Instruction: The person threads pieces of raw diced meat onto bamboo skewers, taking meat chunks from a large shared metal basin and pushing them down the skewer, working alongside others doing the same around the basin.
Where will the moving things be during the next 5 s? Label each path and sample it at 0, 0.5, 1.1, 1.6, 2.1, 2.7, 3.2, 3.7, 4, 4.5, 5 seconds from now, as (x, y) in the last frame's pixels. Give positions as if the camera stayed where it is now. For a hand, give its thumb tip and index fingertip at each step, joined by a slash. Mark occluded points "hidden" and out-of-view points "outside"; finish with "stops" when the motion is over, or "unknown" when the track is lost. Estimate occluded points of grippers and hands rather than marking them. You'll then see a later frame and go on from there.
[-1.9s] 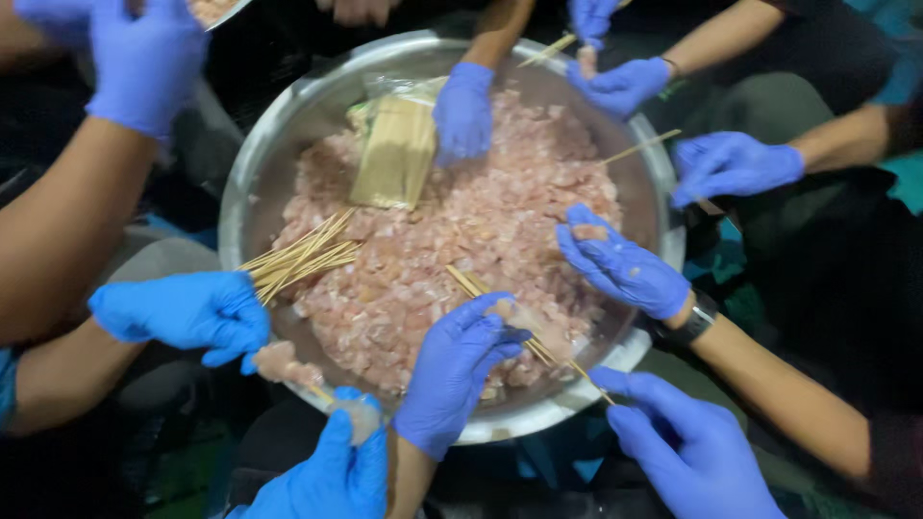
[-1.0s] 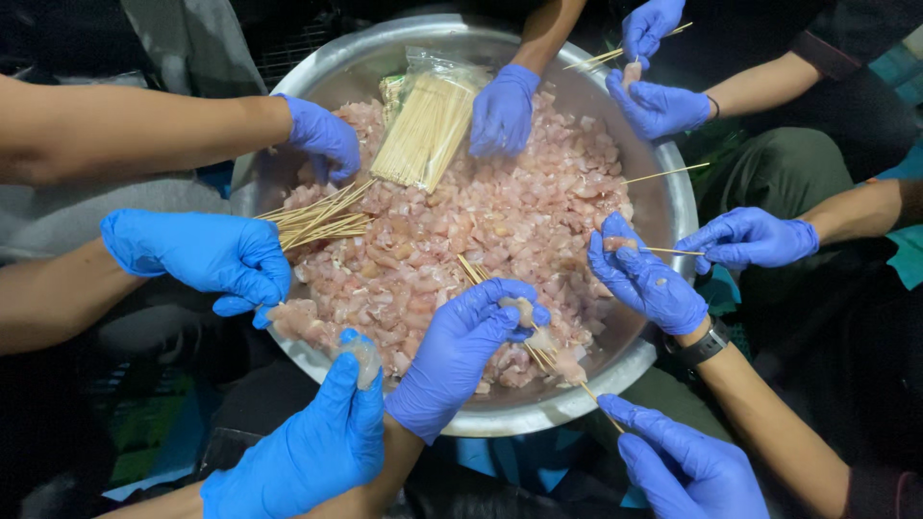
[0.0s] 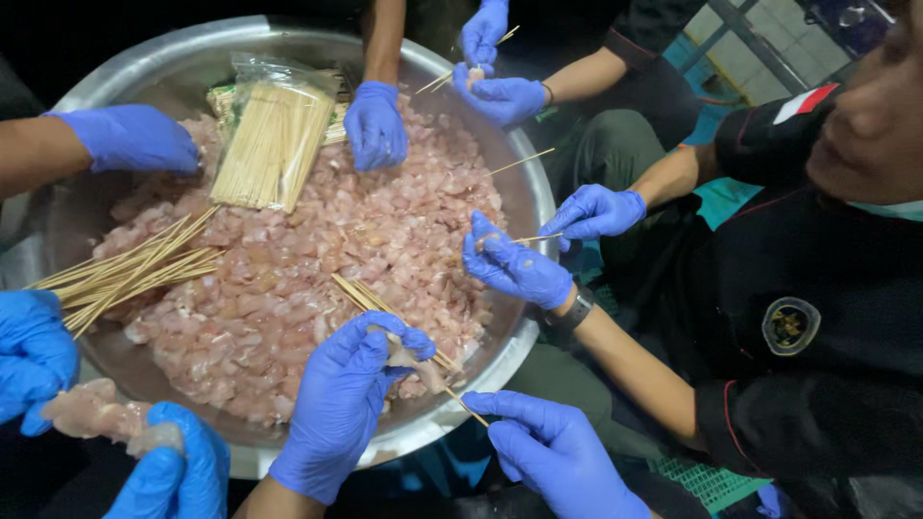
bamboo skewer with meat: (450, 392) (413, 429) (395, 422) (391, 413) (381, 457) hidden hidden hidden hidden hidden hidden
pale raw meat piece: (392, 346) (358, 379) (338, 374) (343, 365) (320, 377) hidden hidden hidden hidden hidden hidden
left hand: (369, 336)/(393, 335) (330, 365)/(362, 359) (322, 365)/(353, 356) (319, 358)/(354, 350) (124, 426)/(170, 375) (107, 489)/(173, 429) outside (301, 442)/(297, 402) (292, 436)/(288, 427) (329, 451)/(335, 447) (345, 390)/(367, 363)
right hand: (486, 441)/(461, 411) (467, 473)/(437, 444) (444, 475)/(418, 436) (436, 466)/(416, 424) outside/(381, 501) outside/(153, 500) outside (369, 406)/(380, 399) (385, 375)/(386, 379) (411, 397)/(420, 393) (501, 477)/(479, 451)

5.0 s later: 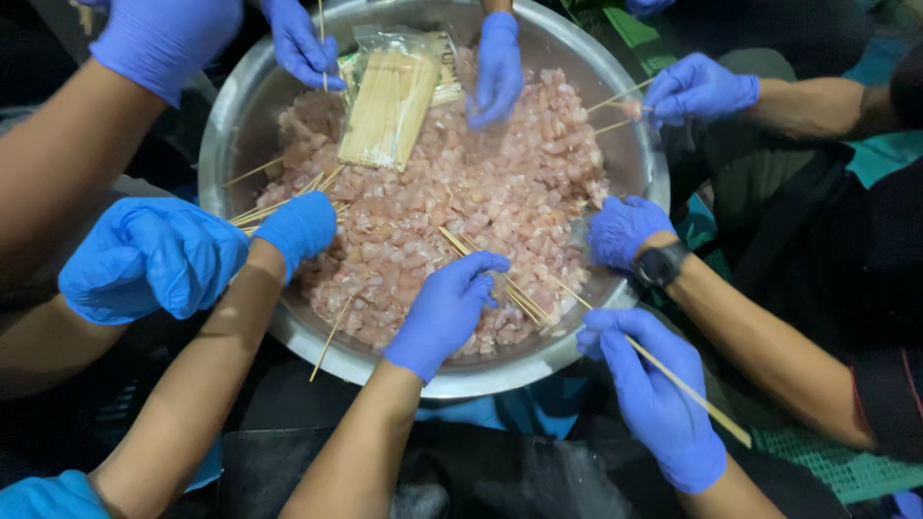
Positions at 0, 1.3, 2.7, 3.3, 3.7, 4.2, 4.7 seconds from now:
bamboo skewer: (652, 360) (576, 343) (577, 312) (685, 334) (680, 337) (677, 334) (664, 357)
pink raw meat chunk: hidden (508, 263) (515, 258) (583, 278) (584, 279) (575, 273) (555, 288)
pale raw meat strip: hidden hidden hidden hidden hidden (536, 336) (522, 266)
left hand: (490, 282)/(504, 266) (483, 264)/(495, 252) (497, 261)/(509, 246) (529, 327)/(524, 325) (511, 334)/(509, 335) (535, 356)/(548, 328) (514, 263)/(522, 256)
right hand: (613, 337)/(594, 325) (600, 141)/(563, 141) (586, 282)/(578, 263) (696, 349)/(675, 328) (686, 349)/(672, 328) (679, 338)/(662, 322) (628, 174)/(625, 163)

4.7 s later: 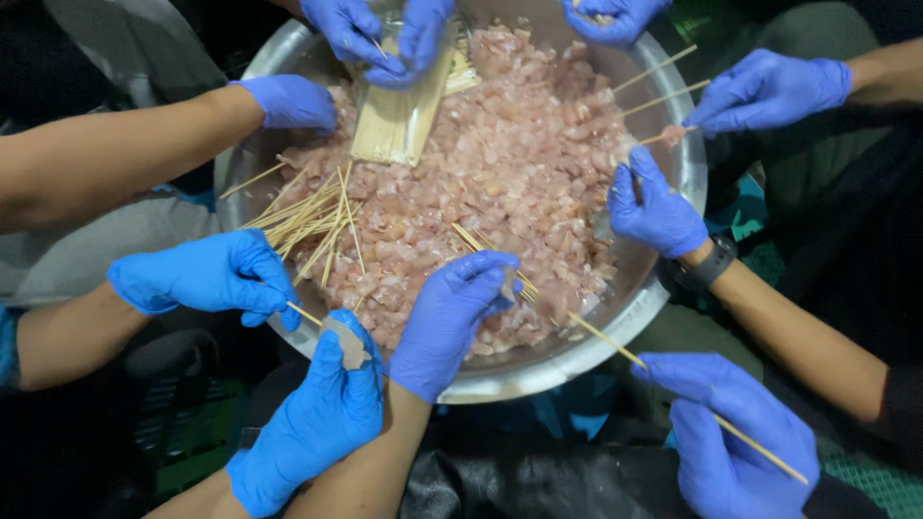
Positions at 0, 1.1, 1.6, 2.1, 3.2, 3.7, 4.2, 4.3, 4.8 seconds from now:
bamboo skewer: (678, 389) (601, 355) (610, 360) (574, 362) (664, 414) (661, 401) (605, 375) (606, 374) (615, 379)
pink raw meat chunk: (552, 304) (544, 308) (547, 312) (521, 312) (553, 327) (591, 333) (571, 339) (580, 343) (587, 347)
pale raw meat strip: (509, 283) (469, 273) (478, 287) (476, 296) hidden (521, 281) (463, 277) (464, 280) (470, 284)
left hand: (498, 281)/(510, 270) (453, 273)/(472, 260) (468, 283)/(491, 278) (461, 291)/(488, 284) (504, 355)/(505, 354) (507, 297)/(524, 265) (444, 279)/(463, 263) (447, 280)/(466, 267) (455, 286)/(471, 267)
right hand: (637, 171)/(633, 159) (636, 149)/(631, 152) (639, 152)/(641, 151) (626, 153)/(609, 139) (648, 170)/(632, 151) (668, 162)/(664, 153) (663, 162)/(677, 161) (663, 166)/(679, 171) (636, 179)/(630, 159)

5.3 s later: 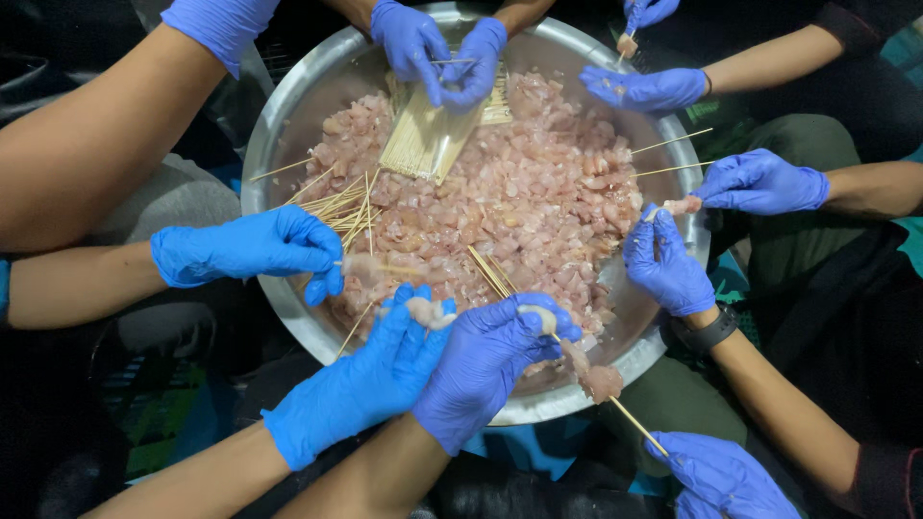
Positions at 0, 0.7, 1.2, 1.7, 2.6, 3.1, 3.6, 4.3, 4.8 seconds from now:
bamboo skewer: (627, 415) (639, 419) (636, 384) (582, 405) (573, 428) (544, 429) hidden hidden hidden
pink raw meat chunk: (601, 382) (586, 367) (570, 350) (537, 357) (532, 369) (523, 375) hidden hidden hidden
pale raw meat strip: (541, 319) (526, 313) (519, 323) (505, 334) (511, 346) (504, 352) hidden hidden hidden
left hand: (537, 321)/(552, 311) (522, 318)/(538, 316) (490, 306)/(513, 320) (471, 322)/(487, 317) (480, 311)/(508, 323) (531, 324)/(578, 317) (525, 347)/(555, 346) (491, 317)/(511, 316) (505, 331)/(501, 314)
right hand: (661, 229)/(659, 213) (659, 232)/(662, 216) (658, 234)/(656, 219) (674, 227)/(666, 218) (650, 248)/(622, 233) (628, 264)/(601, 253) (660, 285)/(628, 277) (625, 321)/(616, 308) (544, 358)/(552, 358)

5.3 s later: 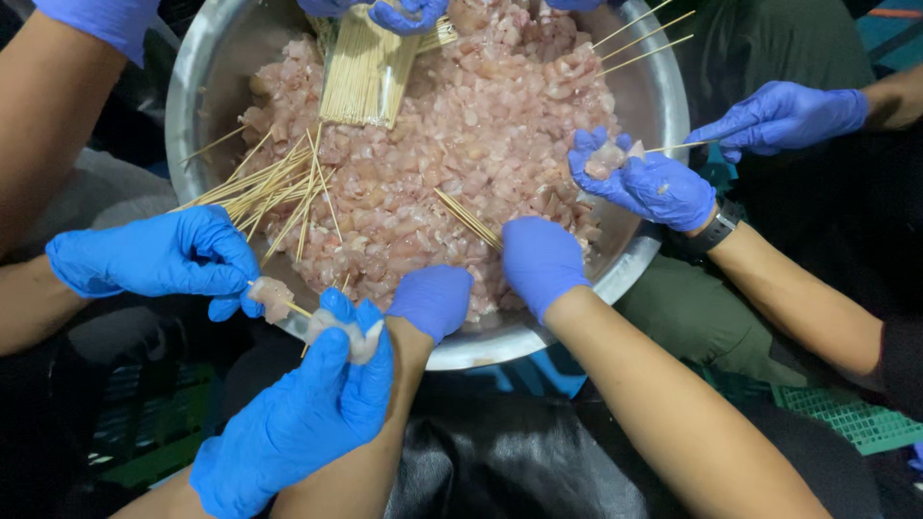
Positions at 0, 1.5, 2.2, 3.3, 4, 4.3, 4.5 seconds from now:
bamboo skewer: hidden (715, 326) (621, 330) (604, 333) (695, 315) (684, 318) (686, 318)
round pink raw meat chunk: hidden hidden (510, 233) (502, 238) (587, 259) (576, 269) (582, 270)
left hand: (453, 298)/(454, 291) (521, 242)/(533, 218) (489, 227)/(516, 222) (485, 239)/(507, 227) (508, 239)/(518, 210) (497, 233)/(511, 217) (497, 234)/(507, 220)
right hand: (515, 250)/(517, 250) (653, 301)/(650, 285) (690, 123)/(646, 104) (684, 83)/(683, 66) (676, 98)/(650, 76) (648, 125)/(612, 108) (647, 121)/(614, 109)

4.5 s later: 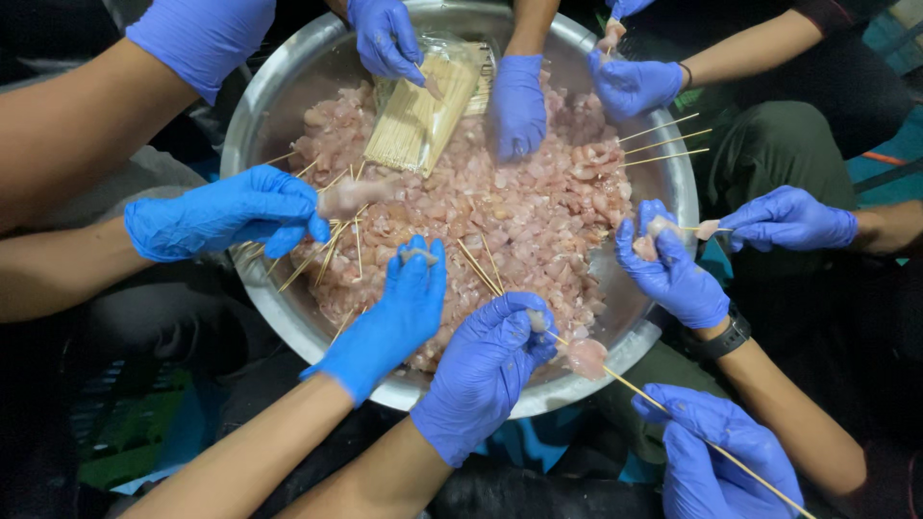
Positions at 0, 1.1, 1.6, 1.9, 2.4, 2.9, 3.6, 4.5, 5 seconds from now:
bamboo skewer: (681, 424) (688, 432) (691, 421) (662, 416) (725, 424) (755, 454) (738, 439) (755, 454) (776, 471)
round pink raw meat chunk: (586, 358) (579, 353) (573, 354) (586, 367) (627, 363) (638, 389) (625, 373) (629, 379) (644, 396)
left hand: (521, 320)/(532, 308) (531, 333)/(545, 321) (547, 347)/(564, 338) (553, 357)/(570, 347) (503, 329)/(508, 320) (488, 356)/(481, 359) (512, 312)/(518, 313) (493, 330)/(518, 307) (493, 345)/(496, 345)
right hand: (663, 233)/(635, 218) (688, 221)/(675, 209) (686, 224)/(664, 215) (667, 225)/(648, 204) (689, 410)/(694, 398) (704, 432)/(708, 421) (684, 416)/(684, 396) (689, 420)/(692, 401) (703, 433)/(710, 421)

